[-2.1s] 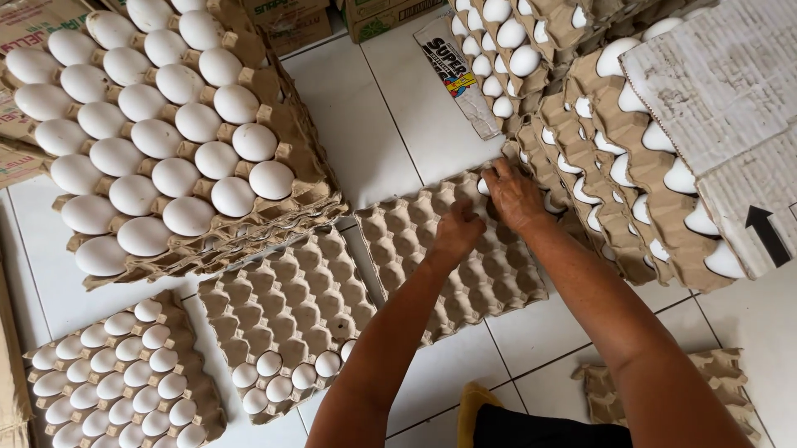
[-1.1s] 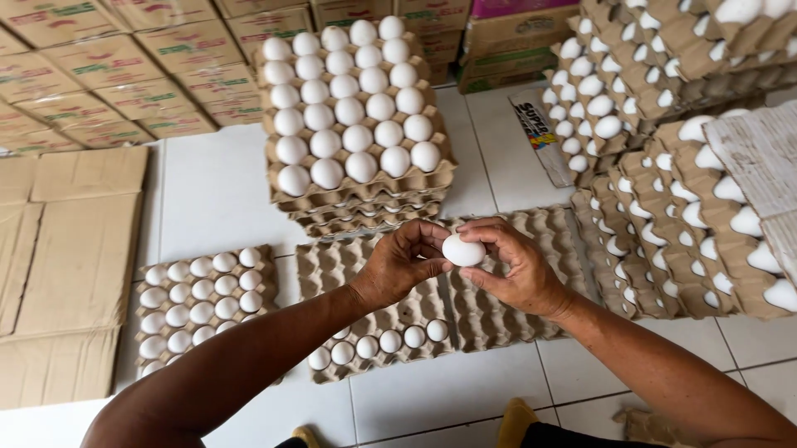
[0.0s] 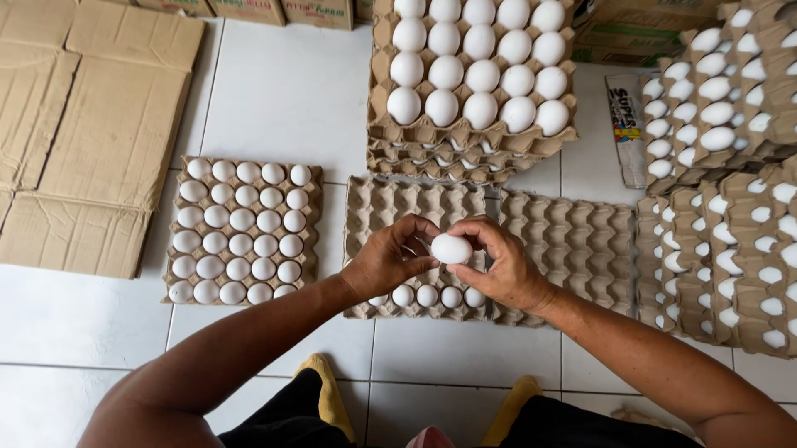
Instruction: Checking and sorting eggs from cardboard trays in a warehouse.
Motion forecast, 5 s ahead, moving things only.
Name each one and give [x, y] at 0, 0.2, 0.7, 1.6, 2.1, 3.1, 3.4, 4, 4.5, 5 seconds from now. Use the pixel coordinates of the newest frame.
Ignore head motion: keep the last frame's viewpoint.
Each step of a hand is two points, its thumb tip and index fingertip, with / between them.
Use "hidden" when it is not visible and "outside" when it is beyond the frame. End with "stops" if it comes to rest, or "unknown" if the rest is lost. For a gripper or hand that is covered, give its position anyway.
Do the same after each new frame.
white egg: [451, 248] [430, 253] [404, 271] [396, 282] stops
white egg: [403, 105] [403, 105] [403, 105] [403, 105] [403, 105] [403, 105] [403, 105] [396, 121] [399, 123] [424, 146]
white egg: [441, 107] [441, 107] [441, 107] [441, 107] [441, 107] [441, 107] [441, 107] [424, 123] [431, 127] [512, 157]
left hand: [436, 265]/[434, 237] [414, 266]/[413, 238] [387, 273]/[392, 259] [374, 258]/[380, 247] [376, 217]/[373, 200] [385, 146]/[388, 57] [389, 137]/[400, 88] [391, 128]/[390, 99] [392, 144]/[388, 102] [426, 181]/[427, 113]
right hand: [451, 270]/[451, 234] [428, 265]/[426, 237] [408, 279]/[406, 260] [414, 270]/[413, 242] [457, 198]/[464, 181] [461, 105]/[459, 61] [449, 165]/[441, 104] [436, 151]/[428, 105] [439, 152]/[433, 106] [498, 190]/[507, 130]

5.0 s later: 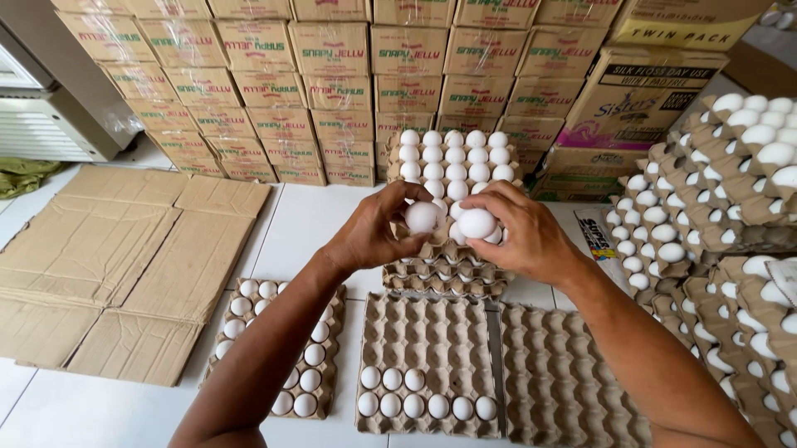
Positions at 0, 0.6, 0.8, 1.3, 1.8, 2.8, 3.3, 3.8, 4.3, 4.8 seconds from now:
white egg: [422, 218] [464, 291] [474, 324] [464, 317] [441, 361] [436, 370] stops
white egg: [476, 223] [556, 305] [557, 332] [525, 332] [465, 360] [459, 374] stops
left hand: [425, 238]/[423, 199] [460, 322]/[476, 276] [468, 348]/[491, 309] [459, 336]/[485, 304] [436, 370]/[454, 347] [436, 365]/[447, 354] [453, 352]/[457, 331] [471, 232]/[466, 193] [463, 241]/[462, 205] [464, 236]/[464, 205]
right hand: [471, 244]/[469, 207] [564, 339]/[550, 299] [574, 366]/[554, 326] [531, 350]/[500, 325] [473, 371]/[462, 344] [460, 377]/[464, 353] [462, 365]/[462, 342] [495, 243]/[504, 219] [498, 248]/[490, 214] [496, 242]/[493, 213]

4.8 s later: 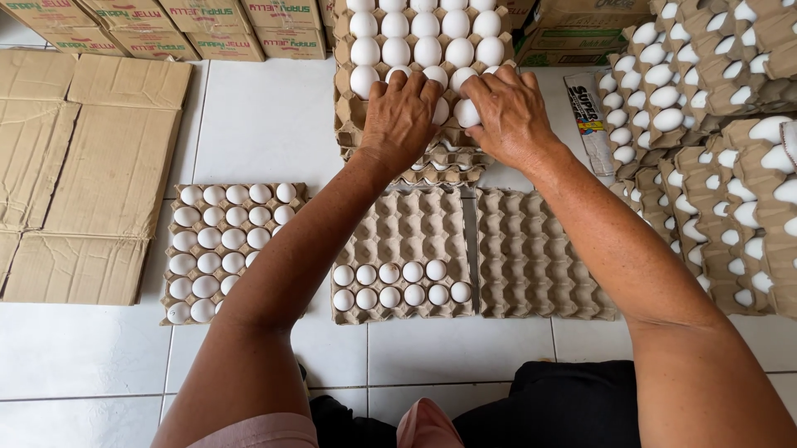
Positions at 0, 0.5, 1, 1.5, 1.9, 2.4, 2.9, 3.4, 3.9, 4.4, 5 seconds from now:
white egg: [437, 111] [438, 141] [418, 250] [416, 269] [424, 251] [453, 233] [457, 237] [457, 240] [455, 247] stops
white egg: [468, 112] [484, 133] [476, 250] [463, 264] [467, 256] [462, 262] [461, 262] [457, 263] [453, 270] stops
left hand: [435, 128]/[433, 88] [446, 158]/[433, 119] [415, 270]/[427, 232] [410, 288]/[426, 252] [424, 265]/[429, 232] [445, 246]/[461, 224] [450, 245]/[466, 229] [450, 247]/[466, 232] [460, 225]/[475, 201] [452, 94]/[461, 58] [501, 89]/[505, 80]
right hand: [472, 133]/[468, 96] [481, 156]/[484, 112] [490, 267]/[459, 239] [478, 281]/[449, 254] [478, 273]/[457, 248] [459, 273]/[463, 250] [455, 268]/[465, 247] [453, 269]/[464, 250] [481, 249]/[491, 236] [504, 125]/[509, 82] [497, 133]/[504, 95]

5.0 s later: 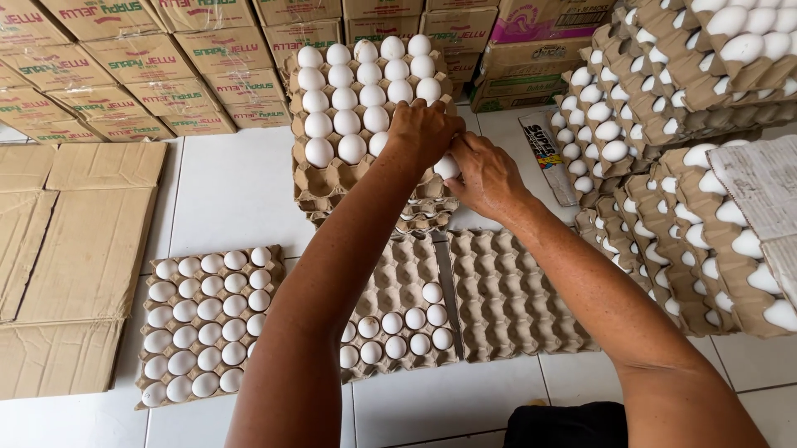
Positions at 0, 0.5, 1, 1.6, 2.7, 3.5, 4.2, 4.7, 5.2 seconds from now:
white egg: [447, 165] [449, 169] [467, 162] [452, 233] [410, 285] [404, 295] [406, 296] stops
white egg: hidden hidden hidden [382, 241] [370, 294] hidden hidden [388, 304] [388, 304]
left hand: [449, 143]/[452, 134] [446, 143]/[454, 136] [443, 149]/[448, 126] [385, 265]/[395, 223] [361, 311]/[378, 284] [386, 303]/[391, 285] [386, 297]/[394, 283] [398, 282]/[401, 255] [400, 176]/[397, 154]
right hand: [449, 184]/[450, 150] [448, 187]/[450, 157] [462, 177]/[468, 144] [463, 258]/[438, 223] [415, 301]/[396, 278] [406, 309]/[404, 274] [410, 307]/[405, 274] [411, 266]/[404, 245] [424, 173]/[413, 149]

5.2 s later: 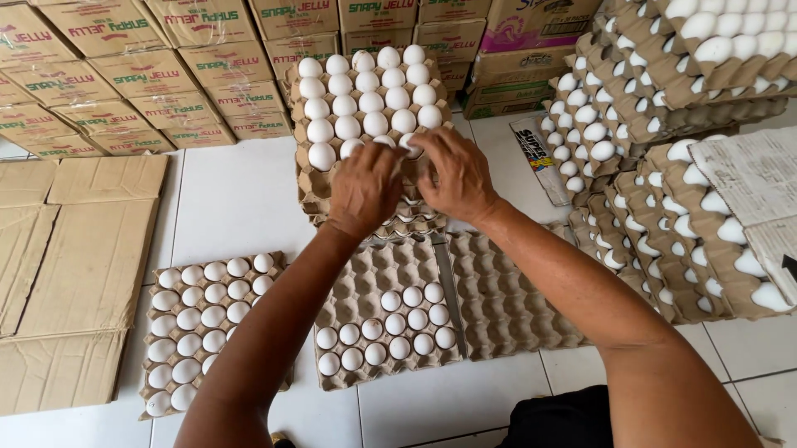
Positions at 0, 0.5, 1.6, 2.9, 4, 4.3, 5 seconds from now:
white egg: [384, 144] [384, 144] [379, 144] [378, 355] [336, 300] [351, 307] [352, 311]
white egg: [410, 143] [410, 143] [411, 149] [428, 335] [373, 293] [367, 301] [366, 305]
left hand: [400, 172]/[397, 151] [393, 169]/[385, 130] [385, 161]/[370, 127] [362, 381]/[390, 343] [332, 315]/[340, 289] [344, 319]/[348, 292] [350, 319]/[350, 294]
right hand: [422, 168]/[411, 145] [410, 166]/[401, 127] [414, 167]/[409, 135] [453, 356]/[413, 340] [379, 306]/[367, 285] [375, 314]/[363, 290] [375, 317]/[367, 295]

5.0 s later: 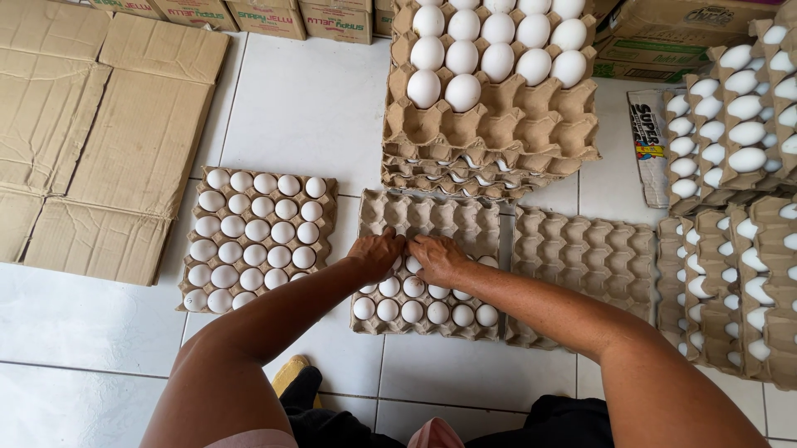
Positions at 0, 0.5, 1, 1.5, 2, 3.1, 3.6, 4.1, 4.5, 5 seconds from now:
white egg: [423, 88] [423, 88] [423, 88] [423, 88] [435, 91] [421, 188] [412, 294] [414, 343] [387, 277] [365, 243]
white egg: [463, 92] [463, 92] [463, 92] [463, 92] [460, 92] [495, 181] [468, 300] [469, 337] [430, 275] [389, 219]
left hand: [392, 271]/[397, 245] [389, 266]/[397, 245] [409, 271]/[402, 254] [419, 120]/[421, 46] [427, 79]/[416, 61] [422, 213]/[432, 158] [408, 314]/[430, 276] [399, 361]/[431, 339] [379, 300]/[401, 280] [368, 259]/[362, 231]
right hand: [419, 277]/[415, 252] [419, 275]/[419, 252] [426, 269]/[417, 249] [467, 115]/[476, 69] [461, 116]/[462, 76] [493, 206]/[480, 160] [476, 325]/[444, 292] [489, 364]/[451, 339] [439, 297]/[416, 272] [396, 235]/[381, 211]

